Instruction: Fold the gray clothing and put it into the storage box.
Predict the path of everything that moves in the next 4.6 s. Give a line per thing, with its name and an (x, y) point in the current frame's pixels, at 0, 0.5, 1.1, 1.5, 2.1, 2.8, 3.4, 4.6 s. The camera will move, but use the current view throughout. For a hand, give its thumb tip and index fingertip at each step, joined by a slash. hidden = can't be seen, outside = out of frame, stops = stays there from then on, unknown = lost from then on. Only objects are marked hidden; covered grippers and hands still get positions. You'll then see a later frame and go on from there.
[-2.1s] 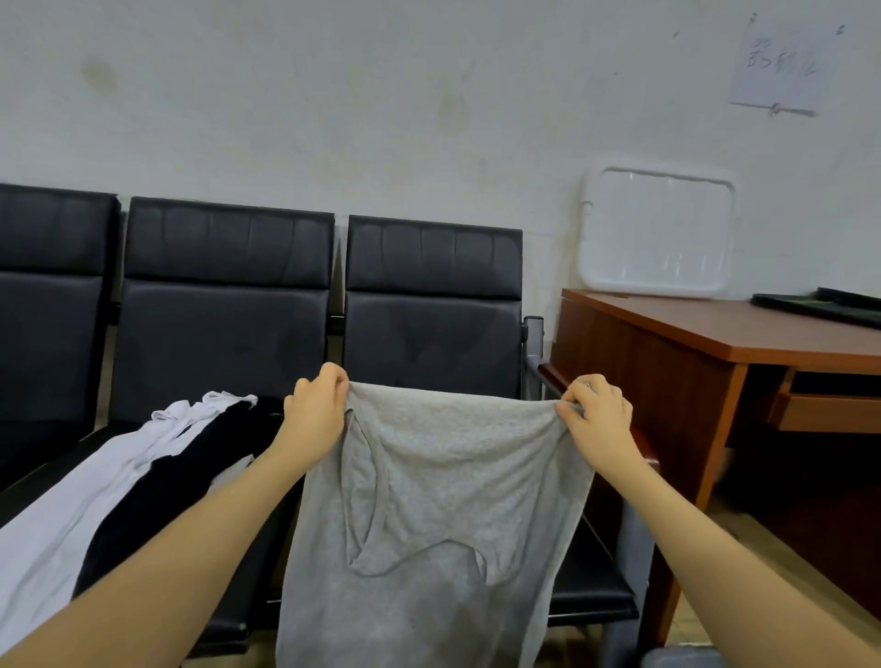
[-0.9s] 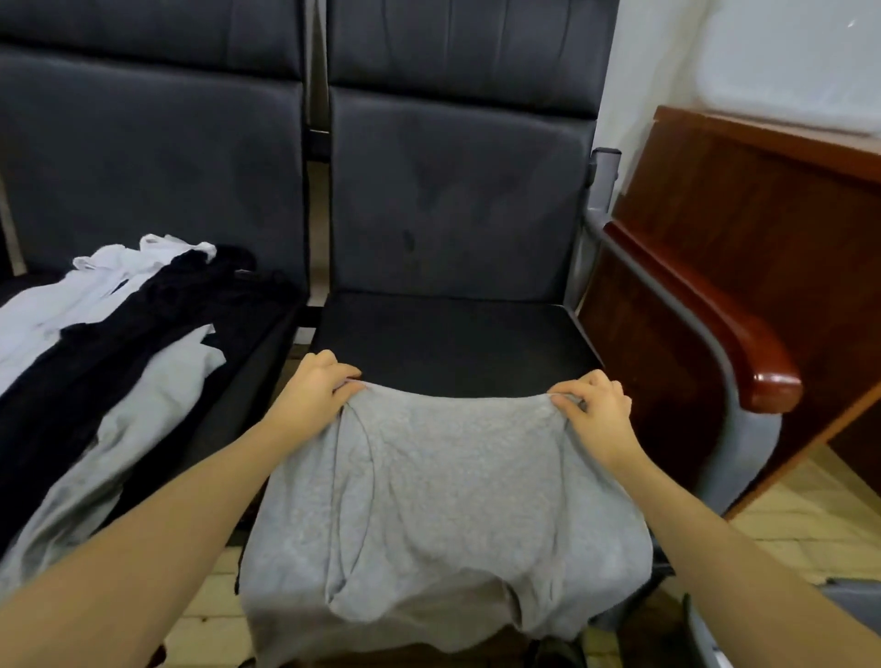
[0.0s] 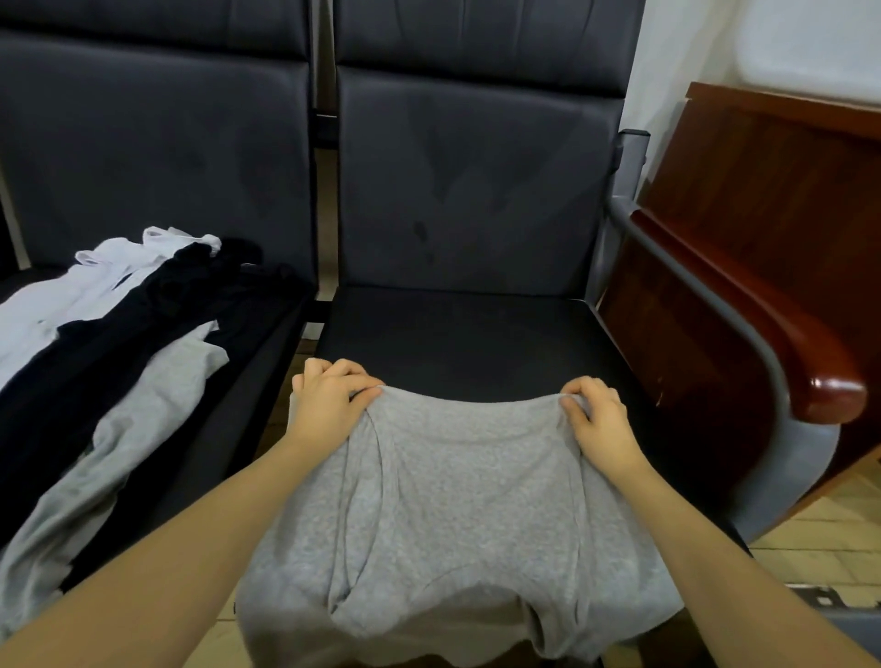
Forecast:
gray tank top: (461, 516) (471, 435) (470, 462) (473, 548) (470, 523) (477, 470) (462, 460) (485, 474)
left hand: (377, 382)/(383, 380) (390, 281)/(392, 282) (375, 313)/(376, 317) (338, 413)/(339, 415) (402, 517)/(378, 458) (467, 485)/(465, 446) (547, 514)/(537, 507) (544, 539)/(541, 532)
right hand: (561, 399)/(556, 401) (563, 291)/(555, 293) (592, 331)/(582, 330) (631, 443)/(616, 442) (554, 520)/(556, 470) (563, 453)/(559, 431) (646, 496)/(647, 473) (590, 559)/(581, 547)

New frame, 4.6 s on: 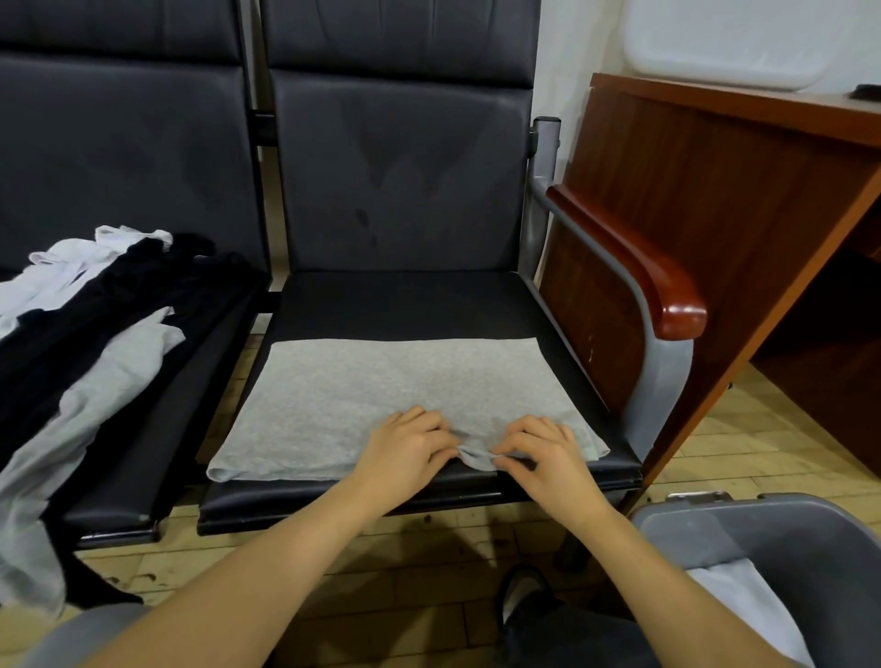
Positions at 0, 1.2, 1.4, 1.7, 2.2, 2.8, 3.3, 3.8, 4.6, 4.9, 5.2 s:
gray tank top: (410, 405) (415, 412) (383, 417) (357, 428) (427, 423) (431, 426) (425, 424) (431, 414) (425, 409) stops
left hand: (458, 449)/(461, 450) (276, 377)/(279, 343) (270, 340)/(272, 305) (310, 335)/(316, 305) (457, 345)/(468, 318) (406, 367)/(408, 360) (414, 375)/(420, 359) (405, 373)/(413, 353) (419, 447)/(427, 413) (431, 444)/(440, 440) (407, 438)/(404, 397)
right hand: (495, 460)/(492, 457) (413, 399)/(409, 369) (379, 402)/(380, 373) (356, 399)/(357, 382) (476, 404)/(468, 392) (458, 374)/(475, 360) (468, 353)/(473, 322) (455, 367)/(458, 353) (468, 392)/(466, 386) (482, 402)/(477, 404) (451, 432)/(462, 393)

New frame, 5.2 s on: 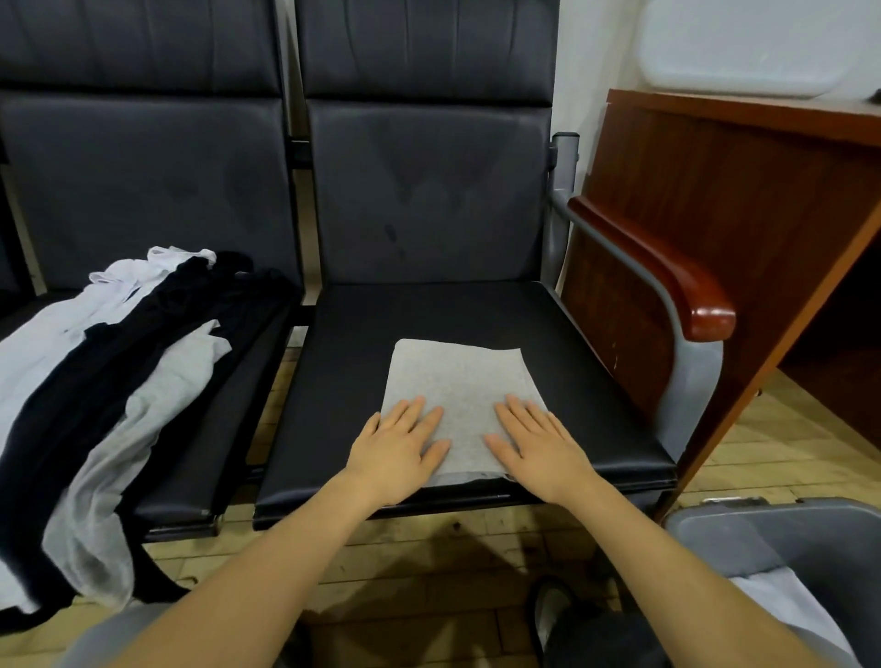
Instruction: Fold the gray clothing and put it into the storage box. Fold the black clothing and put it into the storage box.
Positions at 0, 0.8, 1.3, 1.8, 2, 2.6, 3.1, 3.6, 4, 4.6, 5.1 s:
gray tank top: (463, 410) (452, 450) (451, 436) (544, 347) (659, 375) outside outside outside outside hidden hidden
left hand: (445, 439)/(439, 401) (397, 405)/(404, 370) (409, 386)/(418, 361) (495, 279)/(501, 232) (604, 309)/(616, 257) (863, 530)/outside outside outside (836, 517)/(840, 488) (393, 347)/(399, 312) (66, 420)/(70, 395)
right hand: (487, 433)/(494, 397) (503, 409)/(508, 371) (512, 397)/(497, 375) (619, 296)/(614, 258) (722, 333)/(715, 299) outside outside outside outside (476, 329)/(477, 311) (150, 368)/(158, 357)

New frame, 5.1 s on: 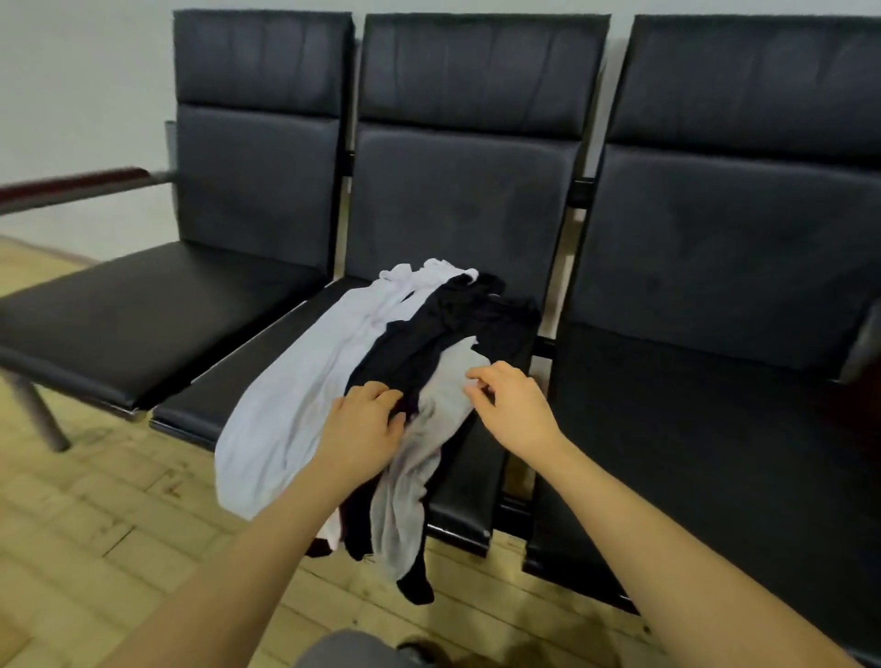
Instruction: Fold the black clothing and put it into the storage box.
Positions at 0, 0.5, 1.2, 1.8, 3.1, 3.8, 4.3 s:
black tank top: (399, 365) (375, 393) (422, 371) (621, 453) (713, 534) (710, 552) (701, 550)
left hand: (401, 408)/(400, 385) (360, 412)/(355, 393) (396, 348)/(403, 323) (652, 368)/(663, 342) (666, 502)/(649, 454) (635, 500)/(616, 479) (630, 489)/(604, 464)
right hand: (467, 383)/(465, 371) (387, 398)/(401, 368) (469, 368)/(460, 372) (754, 381)/(739, 380) (753, 503)/(741, 471) (718, 479)/(736, 447) (759, 485)/(748, 463)

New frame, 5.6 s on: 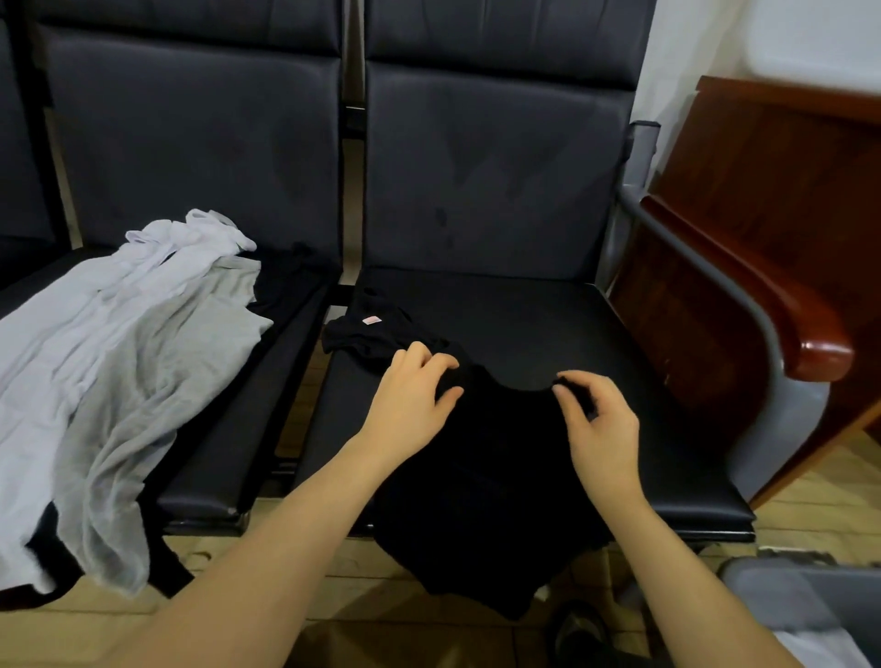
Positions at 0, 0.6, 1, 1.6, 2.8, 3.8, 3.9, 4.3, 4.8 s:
black tank top: (482, 461) (488, 475) (476, 468) (447, 470) (500, 484) (436, 491) (430, 496) (411, 515) (386, 501)
left hand: (459, 384)/(455, 355) (482, 410)/(476, 392) (460, 385)/(462, 365) (400, 389)/(392, 366) (532, 420)/(532, 403) (415, 445)/(387, 425) (408, 446)/(373, 441) (387, 423)/(350, 435) (404, 283)/(371, 305)
right hand: (557, 388)/(554, 372) (615, 414)/(611, 398) (488, 403)/(496, 374) (437, 375)/(431, 368) (573, 416)/(581, 402) (500, 417)/(486, 402) (492, 420)/(475, 409) (472, 420)/(455, 415) (373, 346)/(375, 308)

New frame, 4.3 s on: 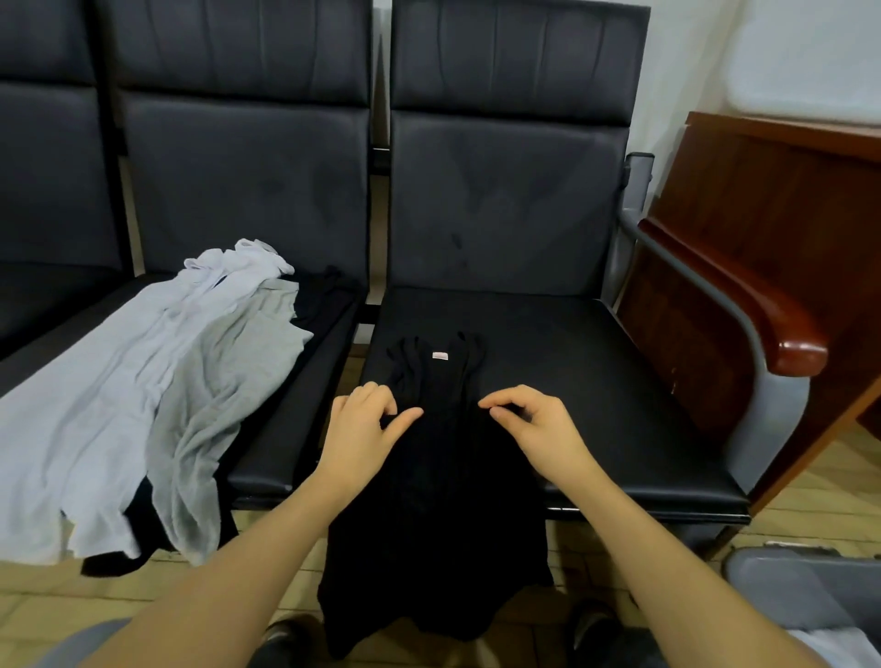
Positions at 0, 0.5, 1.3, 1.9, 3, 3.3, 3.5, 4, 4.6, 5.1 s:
black tank top: (440, 489) (426, 460) (448, 454) (500, 361) (511, 390) (505, 399) (509, 398) (514, 302) (523, 316) (501, 402)
left hand: (418, 413)/(389, 421) (438, 290)/(413, 307) (384, 241)/(389, 237) outside (260, 190)/(293, 155) (328, 189)/(338, 189) (334, 201)/(334, 200) (403, 122)/(401, 128) (376, 157)/(373, 170) (370, 320)/(364, 321)
right hand: (491, 409)/(477, 404) (414, 339)/(415, 310) (501, 271)/(489, 262) outside (805, 220)/(772, 186) (715, 235)/(717, 238) (720, 222)/(713, 226) (652, 134)/(646, 141) (674, 148)/(668, 154) (636, 330)/(632, 335)

